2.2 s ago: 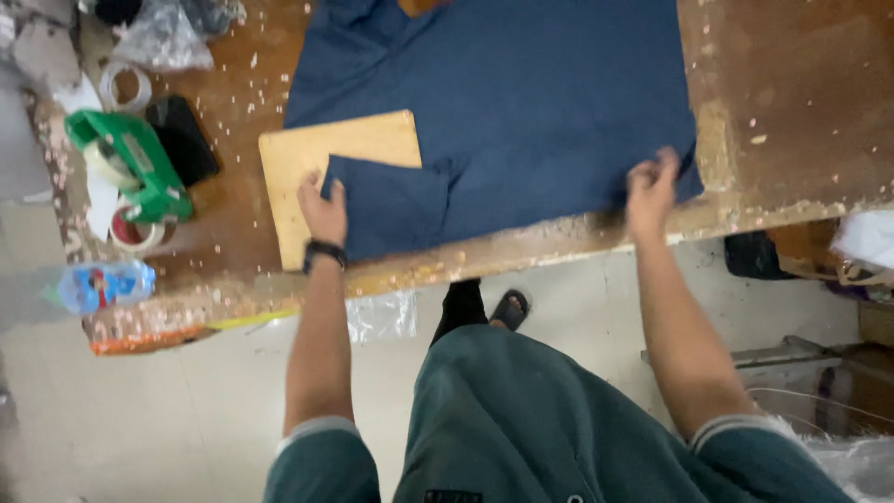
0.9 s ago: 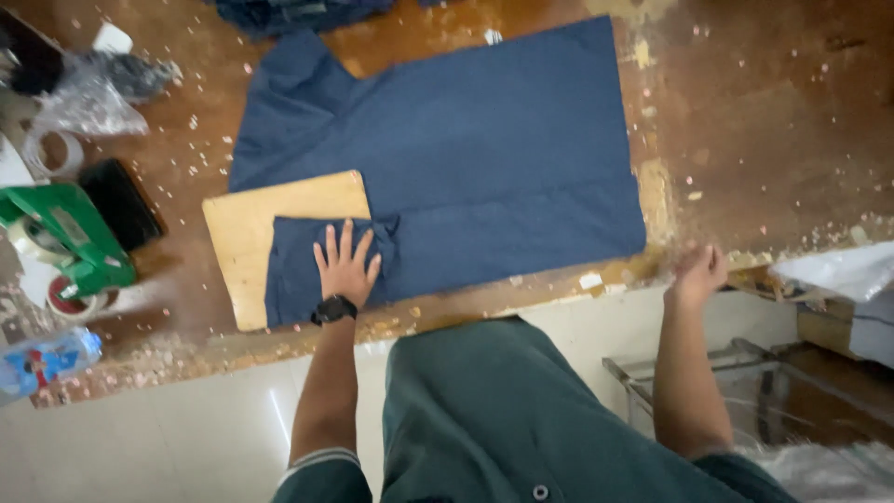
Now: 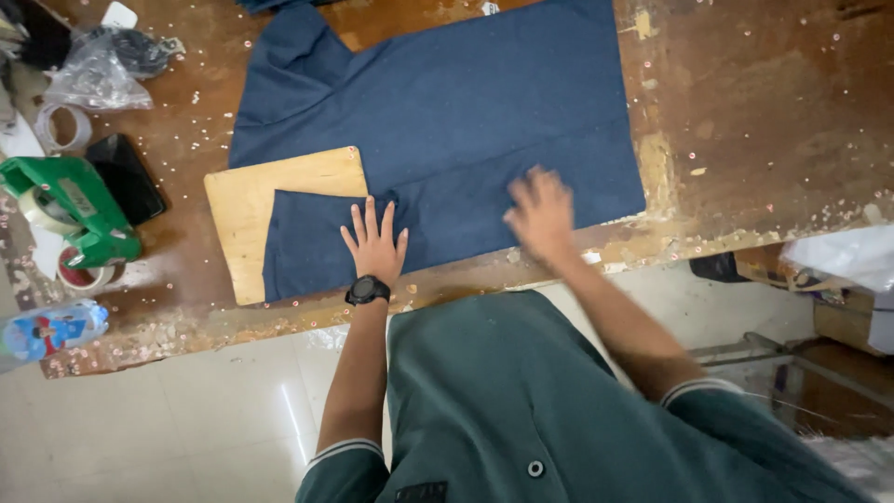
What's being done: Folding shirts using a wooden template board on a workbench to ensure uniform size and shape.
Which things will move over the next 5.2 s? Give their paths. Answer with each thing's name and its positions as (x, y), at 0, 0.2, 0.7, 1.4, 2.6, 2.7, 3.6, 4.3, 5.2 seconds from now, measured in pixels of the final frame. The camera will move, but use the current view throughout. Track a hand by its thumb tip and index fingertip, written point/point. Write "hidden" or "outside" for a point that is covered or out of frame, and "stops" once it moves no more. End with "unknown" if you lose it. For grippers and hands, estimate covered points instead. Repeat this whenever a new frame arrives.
navy shirt with patterned stripe: (447, 151) (447, 151) (447, 151) (447, 151) (443, 192) (441, 192) (433, 196) stops
left hand: (403, 230)/(391, 204) (408, 231)/(393, 204) (396, 233)/(385, 208) (286, 179)/(271, 163) (267, 243)/(251, 234) (265, 244)/(249, 233) (389, 223)/(375, 195) (411, 226)/(395, 197) (623, 223)/(622, 186)
right hand: (514, 208)/(520, 181) (540, 224)/(555, 197) (582, 214)/(604, 192) (529, 137)/(545, 117) (592, 186)/(590, 170) (603, 184)/(598, 171) (448, 185)/(450, 157) (595, 132)/(597, 106) (601, 105)/(595, 87)

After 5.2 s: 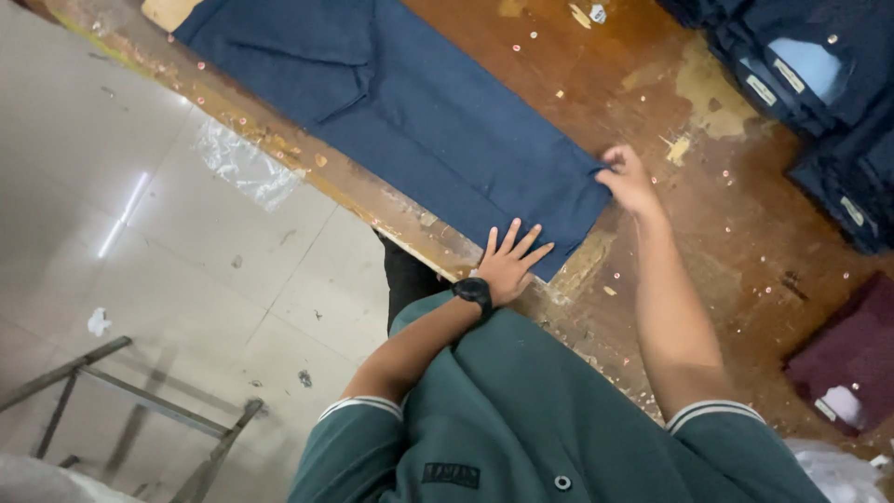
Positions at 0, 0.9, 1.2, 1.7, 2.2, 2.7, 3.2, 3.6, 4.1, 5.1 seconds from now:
navy shirt with patterned stripe: (412, 119) (370, 88) (372, 90) (370, 86) (364, 89) (374, 81) (374, 81) (374, 81) (347, 57) (320, 38)
wooden template board: (168, 11) (168, 11) (168, 11) (168, 11) (168, 11) (168, 11) (168, 11) (168, 11) (168, 11) outside
left hand: (526, 273)/(552, 243) (390, 178)/(369, 164) (420, 171)/(417, 151) (444, 147)/(442, 121) (440, 139)/(439, 112) (444, 145)/(444, 118) (444, 210)/(441, 178) (445, 235)/(438, 191) (389, 169)/(398, 149) outside/(131, 16)
right hand: (597, 174)/(605, 157) (509, 161)/(497, 137) (491, 142)/(490, 125) (423, 74)/(430, 67) (420, 38)/(426, 40) outside (473, 156)/(478, 127) (498, 187)/(480, 159) (418, 100)/(417, 94) outside

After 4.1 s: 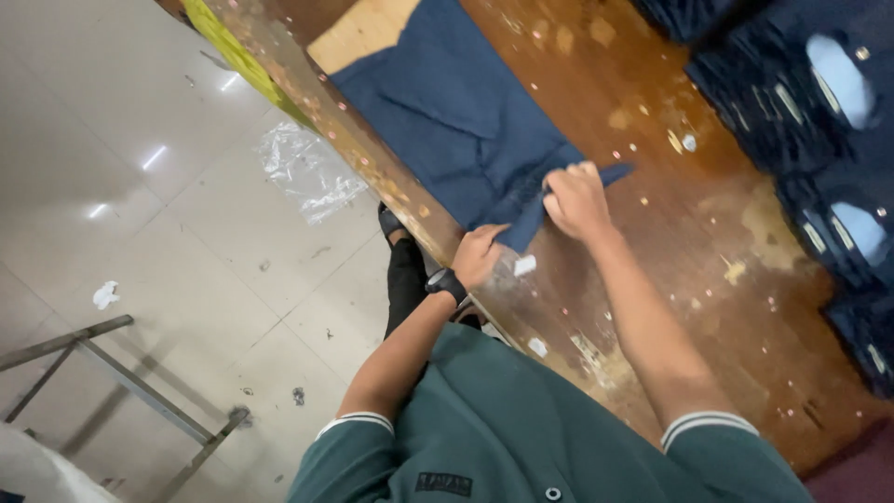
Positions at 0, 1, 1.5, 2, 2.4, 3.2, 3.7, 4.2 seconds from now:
navy shirt with patterned stripe: (461, 126) (433, 95) (410, 77) (411, 83) (413, 85) (410, 79) (414, 81) (442, 61)
wooden template board: (360, 31) outside (420, 156) (436, 175) (440, 177) (440, 173) (447, 176) (538, 277)
left hand: (499, 241)/(510, 226) (320, 52)/(310, 64) (349, 176)/(350, 144) (357, 149)/(354, 148) (361, 153)/(354, 150) (344, 154)/(336, 147) (363, 66)/(362, 38) (417, 15)/outside
right hand: (546, 192)/(546, 187) outside (492, 104)/(474, 84) (481, 109)/(489, 100) (489, 118)/(499, 109) (497, 166)/(506, 162) (441, 179)/(438, 185) (519, 344)/(512, 343)

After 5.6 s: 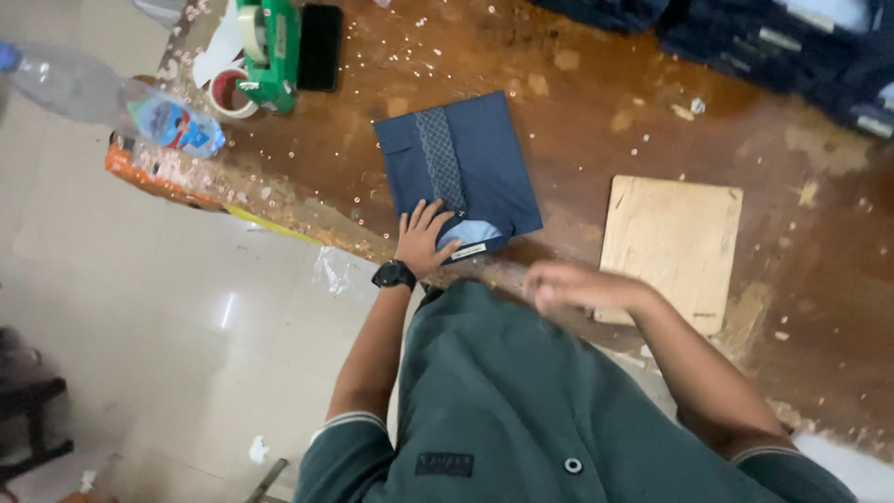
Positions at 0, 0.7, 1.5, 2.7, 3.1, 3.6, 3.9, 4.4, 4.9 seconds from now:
navy shirt with patterned stripe: (458, 173) (455, 137) (469, 211) outside outside stops
left hand: (458, 243)/(453, 214) (409, 177)/(392, 158) (416, 217)/(409, 202) outside (727, 4)/outside (504, 328)/(493, 304) (451, 423)/(429, 406) outside outside
right hand: (541, 293)/(523, 294) (500, 180)/(516, 164) (490, 229)/(505, 233) outside outside (505, 322)/(493, 306) (440, 414)/(431, 404) outside outside

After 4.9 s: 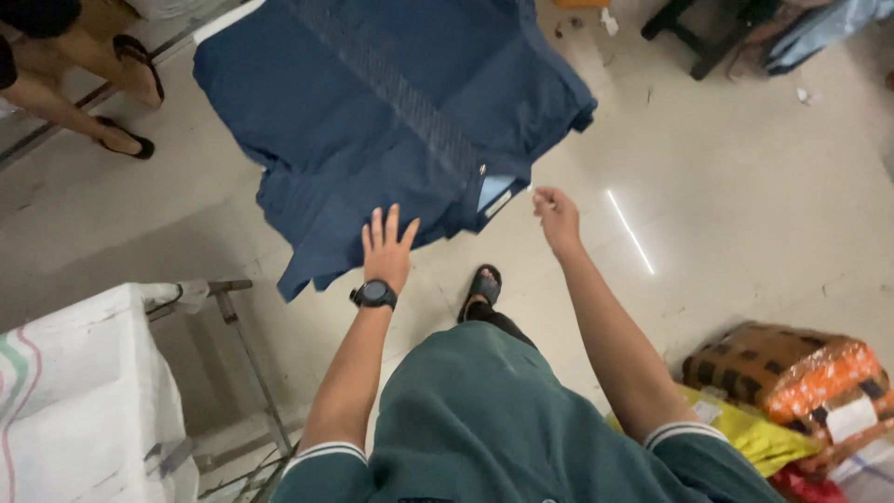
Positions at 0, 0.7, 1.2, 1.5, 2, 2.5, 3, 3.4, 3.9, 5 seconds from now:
navy shirt with patterned stripe: (384, 112) (384, 112) (384, 112) (379, 107) (513, 148) (671, 422) outside outside outside outside
left hand: (404, 244)/(418, 218) (412, 214)/(416, 205) (404, 229)/(405, 223) (397, 227)/(400, 225) (487, 161)/(499, 164) (726, 389)/(742, 407) outside outside outside outside
right hand: (538, 194)/(538, 189) (581, 96)/(571, 108) (594, 161)/(592, 162) (561, 94)/(583, 94) (714, 315)/(719, 307) outside outside outside outside outside

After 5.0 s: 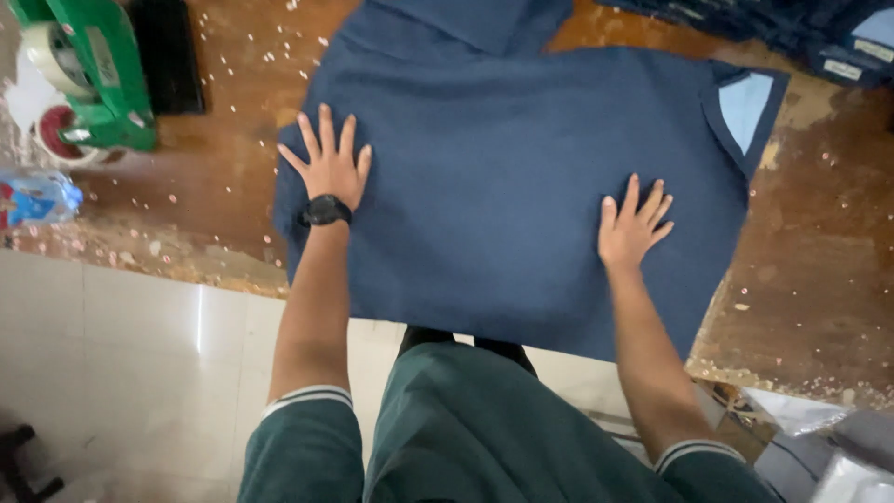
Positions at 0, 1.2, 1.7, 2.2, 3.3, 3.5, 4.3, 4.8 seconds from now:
wooden template board: hidden hidden hidden (888, 222) (344, 197) (348, 195) (339, 180) (339, 180)
navy shirt with patterned stripe: (510, 189) (517, 213) (517, 213) (517, 213) (517, 213) (517, 213) (517, 269) (535, 226)
left hand: (366, 149)/(352, 117) (553, 295)/(559, 266) (554, 298)/(557, 267) (497, 290)/(504, 265) (252, 243)/(228, 217) (255, 236)/(226, 212) (304, 369)/(306, 361) (308, 172)/(296, 152)
right hand: (608, 201)/(635, 179) (685, 271)/(686, 270) (721, 240)/(723, 245) (890, 268)/(890, 264) (525, 309)/(536, 302) (618, 375)/(629, 380) (588, 405)/(583, 394) (690, 320)/(703, 320)

